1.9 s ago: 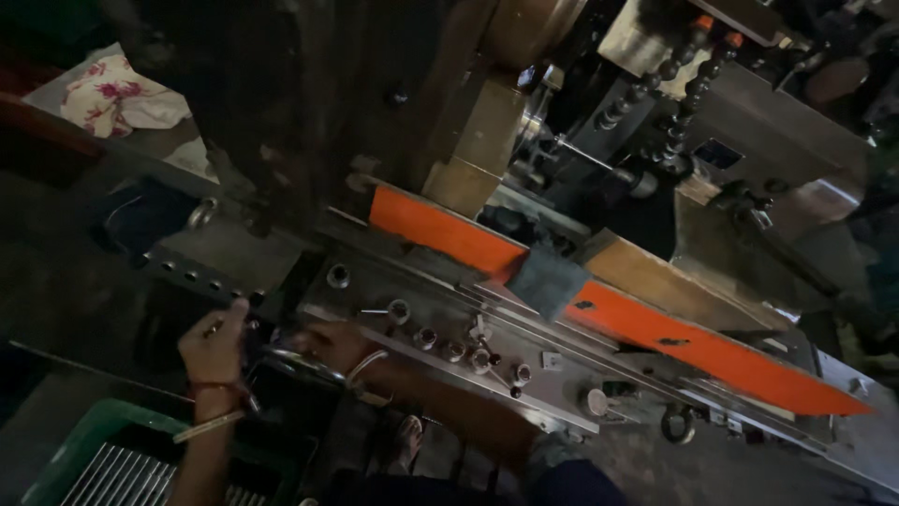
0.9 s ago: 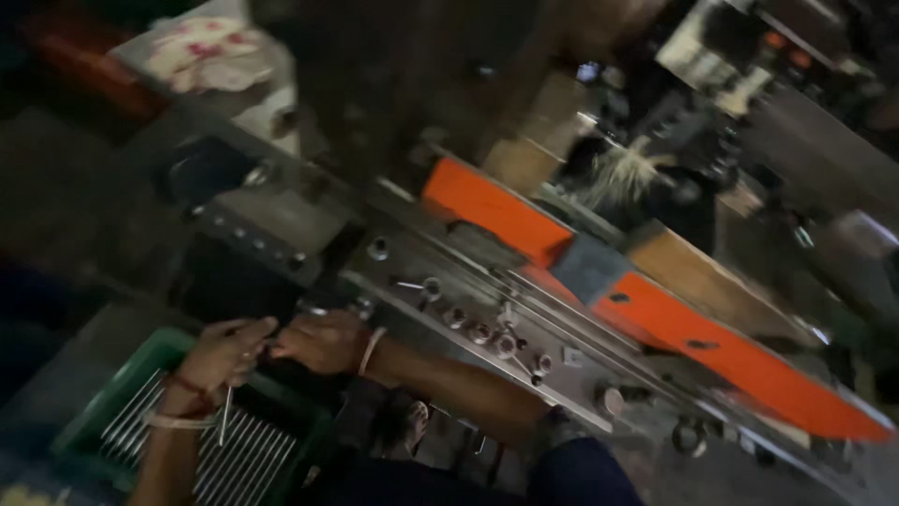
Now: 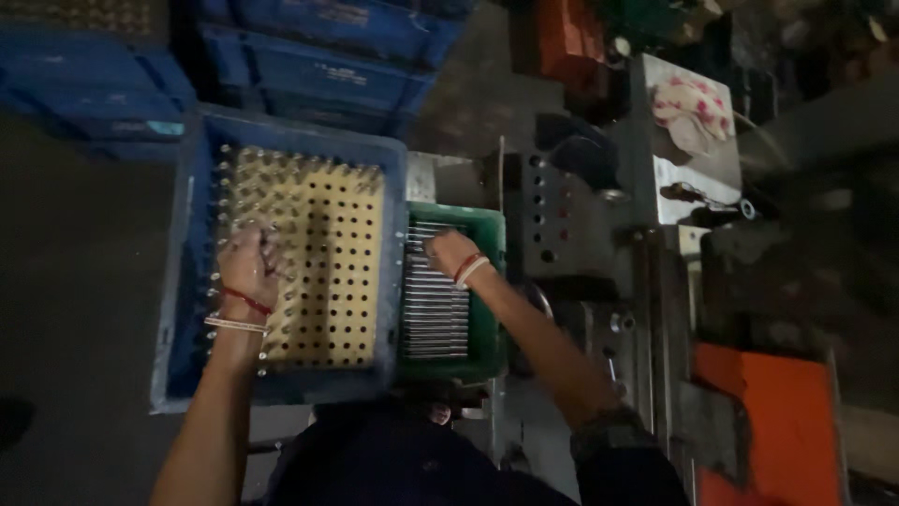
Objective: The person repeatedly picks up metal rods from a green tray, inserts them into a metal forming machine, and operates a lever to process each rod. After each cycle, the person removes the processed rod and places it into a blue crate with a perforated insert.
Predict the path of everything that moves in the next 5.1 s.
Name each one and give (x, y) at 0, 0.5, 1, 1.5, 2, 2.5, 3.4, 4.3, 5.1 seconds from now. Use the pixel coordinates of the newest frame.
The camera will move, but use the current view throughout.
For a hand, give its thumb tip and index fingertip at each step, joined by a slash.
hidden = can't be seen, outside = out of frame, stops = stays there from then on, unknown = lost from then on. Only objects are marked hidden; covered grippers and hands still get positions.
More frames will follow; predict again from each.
shiny steel rod: hidden (428, 262) (473, 251) (476, 281) (535, 333) (543, 319) (523, 339) (814, 416) hidden
left hand: (263, 219)/(269, 227) (343, 199)/(341, 200) (400, 199)/(385, 204) (457, 231)/(461, 241) (545, 286)/(549, 293) (576, 327)/(549, 339) (571, 283)/(566, 293) outside outside
right hand: (431, 257)/(434, 255) (427, 271)/(431, 270) (457, 266)/(467, 248) (503, 309)/(509, 313) (536, 369)/(545, 369) (571, 391)/(572, 384) (579, 397)/(564, 424) outside outside

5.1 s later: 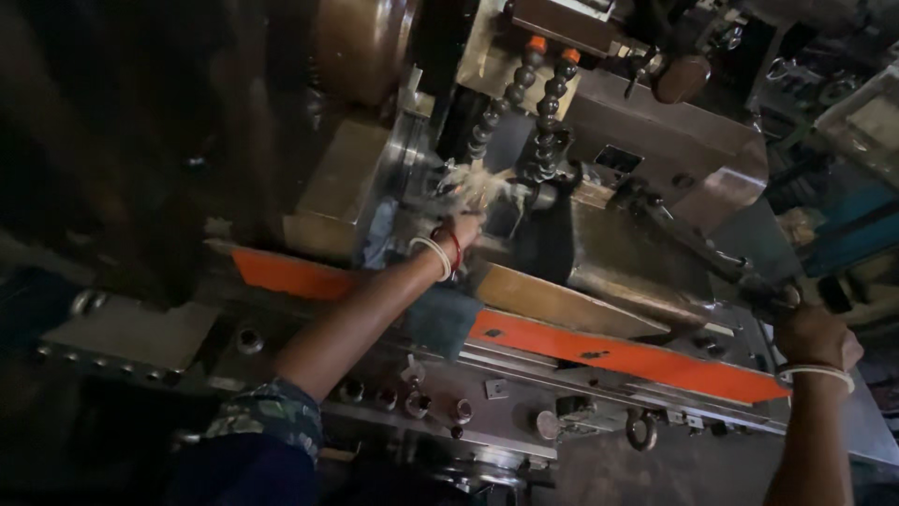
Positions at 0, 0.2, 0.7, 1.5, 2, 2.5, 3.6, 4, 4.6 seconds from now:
shiny steel rod: hidden hidden hidden (491, 245) (492, 236) (489, 236) (484, 230) (493, 221) (480, 183)
left hand: (492, 207)/(493, 215) (499, 239)/(495, 253) (494, 232)/(495, 231) (515, 207)/(510, 202) (478, 160)/(483, 162) (477, 164)/(482, 173) (456, 162)/(470, 171) (467, 201)/(473, 187) (454, 159)/(461, 158)
right hand: (786, 290)/(800, 312) (791, 281)/(803, 319) (791, 282)/(797, 322) (791, 289)/(798, 324) (792, 307)/(796, 337) (792, 308)/(796, 340) (797, 298)/(808, 332) (798, 294)/(808, 336) (803, 279)/(811, 313)

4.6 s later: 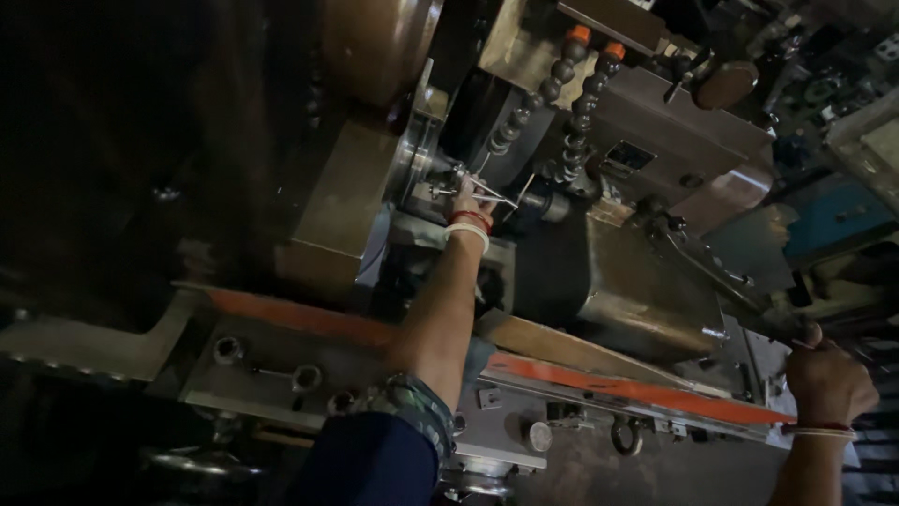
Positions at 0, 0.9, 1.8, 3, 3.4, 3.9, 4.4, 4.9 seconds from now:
shiny steel rod: (480, 198) (477, 195) (494, 225) outside outside outside hidden hidden
shiny steel rod: (489, 190) (494, 186) hidden (402, 277) (402, 277) hidden hidden hidden
long dark machine lever: (728, 282) (719, 293) (710, 271) hidden hidden hidden hidden hidden
left hand: (460, 161)/(467, 159) (457, 165)/(468, 163) (510, 206)/(517, 194) outside outside outside outside outside
right hand: (818, 315)/(818, 347) (792, 354)/(789, 394) (441, 445)/(430, 425) outside outside outside outside outside

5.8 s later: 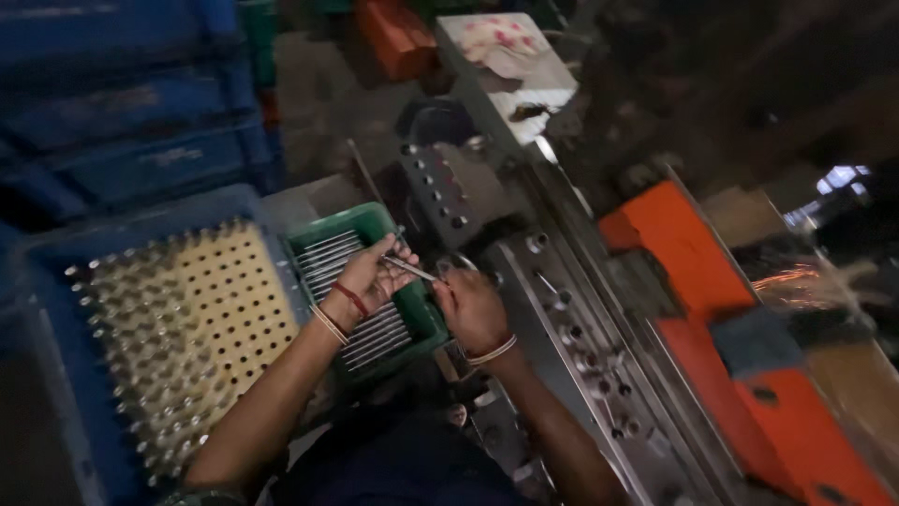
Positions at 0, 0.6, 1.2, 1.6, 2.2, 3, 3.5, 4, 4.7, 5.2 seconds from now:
shiny steel rod: (410, 268) (452, 278) (418, 342) (431, 284) (349, 290) (462, 233) (816, 262) hidden hidden hidden
left hand: (388, 236)/(394, 250) (485, 269)/(477, 276) (483, 280)/(466, 303) (435, 217)/(435, 234) (331, 242)/(338, 252) (492, 185)/(491, 188) outside/(897, 226) (826, 303)/(816, 313) (803, 331)/(783, 339) (815, 323)/(795, 324)
right hand: (435, 287)/(443, 285) (500, 328)/(499, 329) (484, 324)/(485, 333) (576, 324)/(579, 329) (750, 337)/(751, 357) outside outside outside outside outside

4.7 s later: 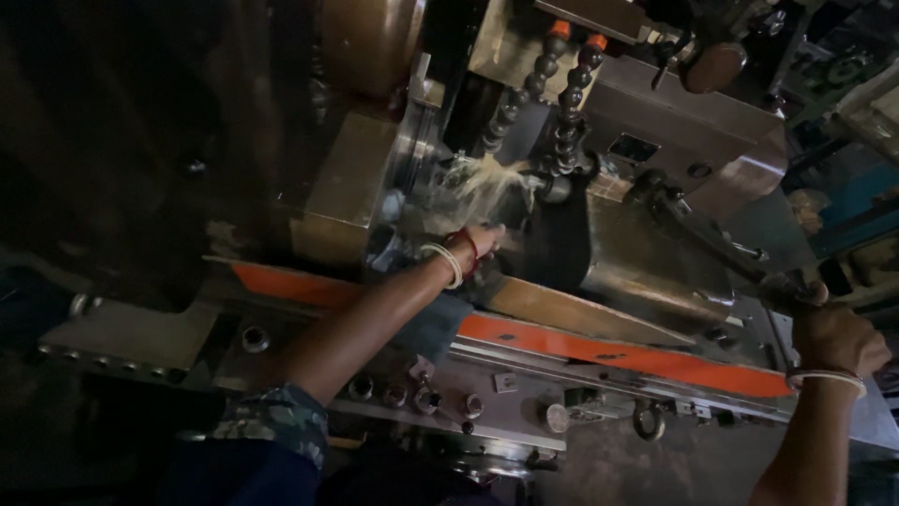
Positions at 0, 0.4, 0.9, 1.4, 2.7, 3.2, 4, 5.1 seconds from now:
shiny steel rod: hidden hidden (506, 175) (504, 177) hidden (484, 185) hidden (483, 183)
shiny steel rod: hidden hidden (502, 227) (508, 225) (507, 221) (488, 175) (478, 189) (495, 173)
left hand: (507, 223)/(504, 238) (505, 215)/(499, 221) (493, 146)/(505, 169) (489, 150)/(498, 163) (503, 208)/(493, 195) (463, 156)/(474, 155) (484, 176)/(485, 182) (463, 154)/(464, 152)
right hand: (820, 275)/(830, 320) (822, 270)/(831, 314) (821, 280)/(829, 320) (822, 287)/(830, 340) (821, 276)/(830, 314) (827, 275)/(830, 312) (820, 280)/(826, 317) (823, 282)/(829, 324)

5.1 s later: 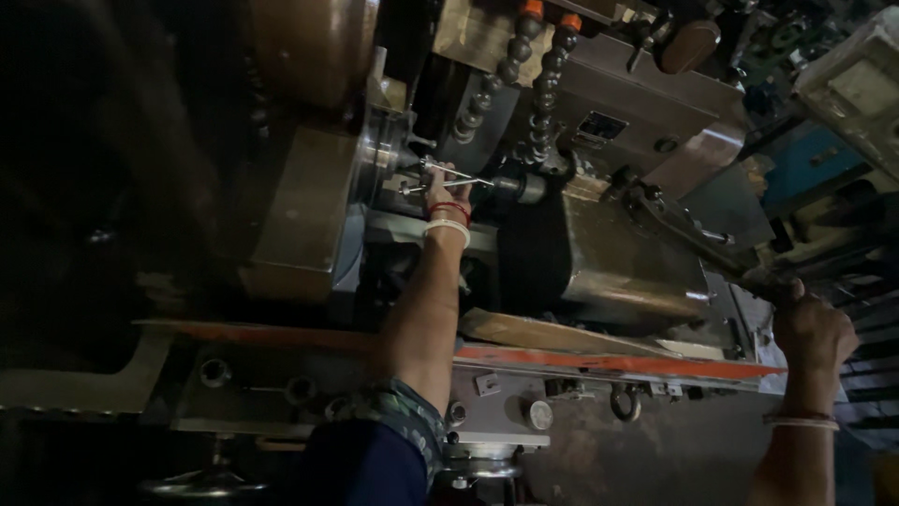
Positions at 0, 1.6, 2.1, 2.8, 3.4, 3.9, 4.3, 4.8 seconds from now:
shiny steel rod: (452, 184) (445, 177) outside outside outside hidden hidden hidden
shiny steel rod: (465, 174) hidden (438, 202) (438, 202) hidden hidden hidden hidden
long dark machine lever: (709, 253) (681, 268) hidden hidden hidden hidden hidden hidden
left hand: (429, 154)/(430, 152) (482, 184)/(461, 206) outside/(22, 449) outside outside outside outside outside
right hand: (794, 274)/(799, 312) (348, 445)/(330, 422) (232, 439)/(225, 421) outside outside outside outside outside

